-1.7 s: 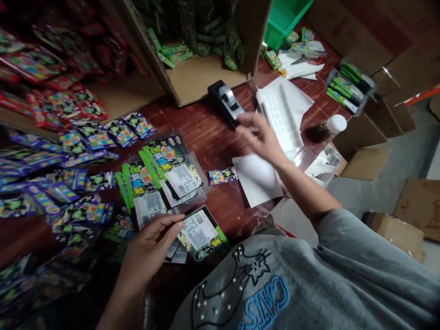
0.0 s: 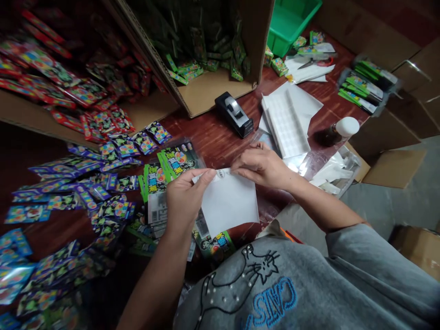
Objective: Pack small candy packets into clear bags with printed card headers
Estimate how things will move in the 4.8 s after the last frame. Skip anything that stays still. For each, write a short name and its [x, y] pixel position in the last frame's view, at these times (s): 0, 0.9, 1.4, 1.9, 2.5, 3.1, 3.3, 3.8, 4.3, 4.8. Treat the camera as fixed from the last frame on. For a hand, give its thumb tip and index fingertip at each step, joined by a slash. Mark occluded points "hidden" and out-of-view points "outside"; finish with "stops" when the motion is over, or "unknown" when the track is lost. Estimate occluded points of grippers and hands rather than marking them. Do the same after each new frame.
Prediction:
clear candy bag with green-black card: [214, 241] [214, 241] [214, 241] [214, 241] [199, 244] [194, 257] [149, 253] [185, 248] [199, 270] [198, 272]
white label sheet: [229, 200] [245, 190] [249, 187] [248, 192] [239, 203] stops
left hand: [215, 170]/[210, 171] [230, 168]/[231, 172] [240, 171]/[238, 168] [239, 169]/[238, 173] [184, 225]/[187, 219] [187, 241]/[178, 237] [121, 258]/[94, 259] [200, 274]/[176, 255] [179, 261]/[184, 248] [177, 258]/[179, 251]
right hand: [234, 172]/[234, 174] [241, 170]/[235, 137] [246, 168]/[239, 139] [246, 166]/[239, 134] [188, 225]/[164, 196] [182, 230]/[143, 219] [183, 226]/[174, 177] [178, 231]/[181, 179] [194, 253]/[176, 218] [185, 255]/[180, 203]

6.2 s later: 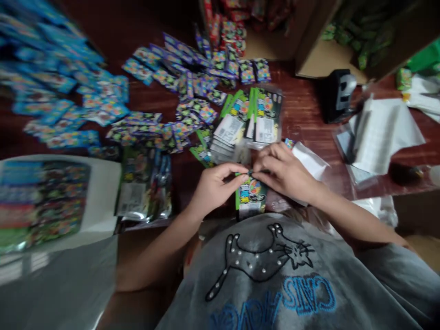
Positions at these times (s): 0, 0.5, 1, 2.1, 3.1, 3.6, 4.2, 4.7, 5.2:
clear candy bag with green-black card: [251, 195] [129, 175] [151, 191] [153, 204] hidden hidden hidden hidden hidden
stack of filled candy bags: [143, 186] [143, 186] [154, 202] [162, 215] outside [15, 219] [45, 210] stops
stack of empty bags with printed cards: [230, 126] [230, 126] [230, 126] [230, 126] [230, 126] [230, 126] [225, 158] [229, 127] [229, 127]
clear candy bag with green-black card: hidden hidden hidden hidden hidden hidden hidden [229, 186] [183, 178]
left hand: [248, 177]/[247, 172] [181, 223]/[94, 236] [179, 220]/[155, 215] [182, 226]/[125, 219] unknown
right hand: [253, 173]/[253, 170] [142, 134]/[142, 134] [129, 178]/[148, 160] [157, 189]/[148, 175] [67, 209]/[33, 213] [251, 157]/[250, 124] [244, 201]/[234, 181] [238, 175]/[243, 176] [191, 171]/[202, 169]

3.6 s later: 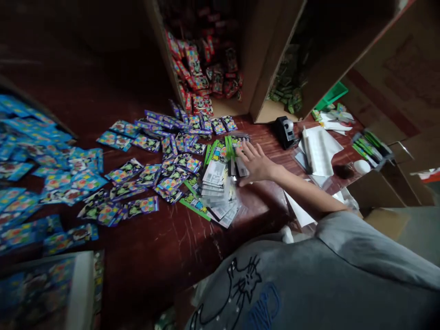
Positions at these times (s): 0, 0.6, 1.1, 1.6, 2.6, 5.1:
stack of empty bags with printed cards: [215, 171] [225, 198] [220, 168] stops
clear candy bag with green-black card: hidden hidden [236, 223] [184, 232] [173, 247] [173, 247]
right hand: [241, 190]/[233, 164] [254, 231]/[240, 217] [242, 211]/[245, 211] [192, 221]/[200, 216] [132, 183]/[115, 155] [283, 202]/[285, 173]

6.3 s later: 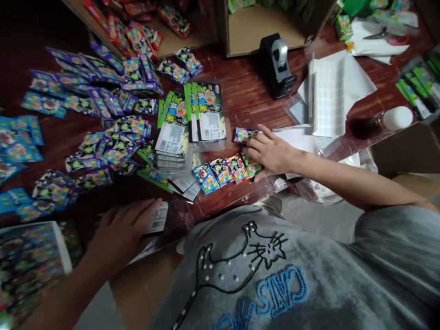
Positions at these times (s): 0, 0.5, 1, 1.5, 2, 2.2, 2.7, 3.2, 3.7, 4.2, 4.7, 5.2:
clear candy bag with green-black card: [141, 220] [161, 218] [175, 210] [178, 205] [183, 201] [183, 202] [182, 203] [186, 200] [190, 201] [195, 198] [196, 196] [198, 192]
blue candy packet: [206, 179] [203, 181] [210, 193] [211, 193] [211, 187] [212, 187] [210, 191] [210, 190] hidden hidden hidden hidden
purple candy packet: [221, 171] [218, 173] [226, 190] [224, 188] [226, 187] [229, 187] [227, 188] [222, 186] [220, 188] [221, 187] hidden hidden
red candy packet: [237, 168] [236, 168] [234, 168] [235, 164] hidden hidden hidden hidden hidden [243, 173] [230, 182] [228, 183]
left hand: [155, 227]/[162, 197] [181, 225]/[169, 198] [196, 215]/[175, 190] [198, 213]/[184, 186] [203, 206]/[185, 182] [203, 206]/[186, 183] [201, 208]/[185, 182] [203, 207]/[191, 182] [209, 206]/[193, 182] [212, 205]/[200, 179] [215, 201]/[202, 175] [216, 198]/[201, 171]
right hand: [248, 182]/[236, 154] [216, 202]/[197, 173] [218, 207]/[201, 186] [216, 202]/[197, 182] [217, 206]/[199, 176] [219, 202]/[202, 170] [219, 208]/[199, 173] [221, 210]/[199, 168] [224, 203]/[203, 179] [248, 191]/[230, 168] [238, 197]/[220, 180] [232, 201]/[207, 174]

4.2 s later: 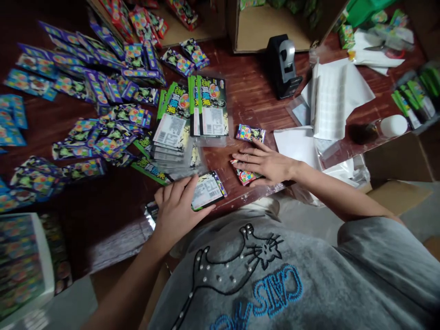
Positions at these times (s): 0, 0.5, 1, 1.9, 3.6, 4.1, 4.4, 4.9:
white label sheet: [296, 147] [296, 147] [296, 147] [296, 147] [296, 147] [296, 147] [296, 147] [291, 160]
clear candy bag with green-black card: [192, 195] [194, 192] [197, 188] [208, 176] [217, 174] [216, 177] [219, 175] [257, 176]
red candy packet: [244, 171] [231, 179] [229, 179] hidden hidden hidden hidden hidden
left hand: [210, 203]/[199, 175] [214, 199]/[202, 171] [216, 195]/[201, 167] [224, 183]/[210, 156] [202, 152]/[201, 147] [206, 153]/[204, 155] [214, 156]/[210, 155] [268, 154]/[270, 159]
right hand: [249, 189]/[231, 165] [238, 194]/[221, 176] [232, 198]/[209, 170] [239, 173]/[220, 157] [227, 155]/[218, 145] [220, 150]/[222, 155] [259, 132]/[251, 133] [280, 139]/[277, 135]

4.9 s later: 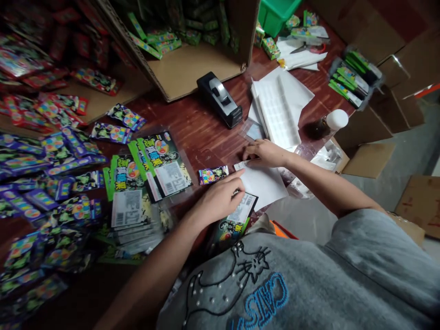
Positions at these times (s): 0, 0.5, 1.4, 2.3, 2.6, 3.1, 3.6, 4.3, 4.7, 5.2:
clear candy bag with green-black card: [234, 220] [234, 218] [215, 229] [126, 255] [164, 242] [194, 263] [196, 272] [201, 275] [203, 270] [127, 290]
left hand: [237, 192]/[241, 197] [241, 188]/[244, 191] [210, 208]/[210, 204] [99, 269]/[51, 265] [153, 270]/[132, 268] [174, 259]/[167, 247] [168, 261]/[170, 255] [183, 259]/[179, 254] [181, 255]/[180, 253] [65, 313]/[60, 312]
right hand: [247, 165]/[243, 161] [240, 158]/[238, 156] [220, 207]/[211, 179] [187, 224]/[181, 174] [179, 218]/[190, 168] [188, 244]/[179, 201] [186, 254]/[177, 202] [202, 247]/[178, 212] [189, 251]/[185, 244] [151, 208]/[128, 184]

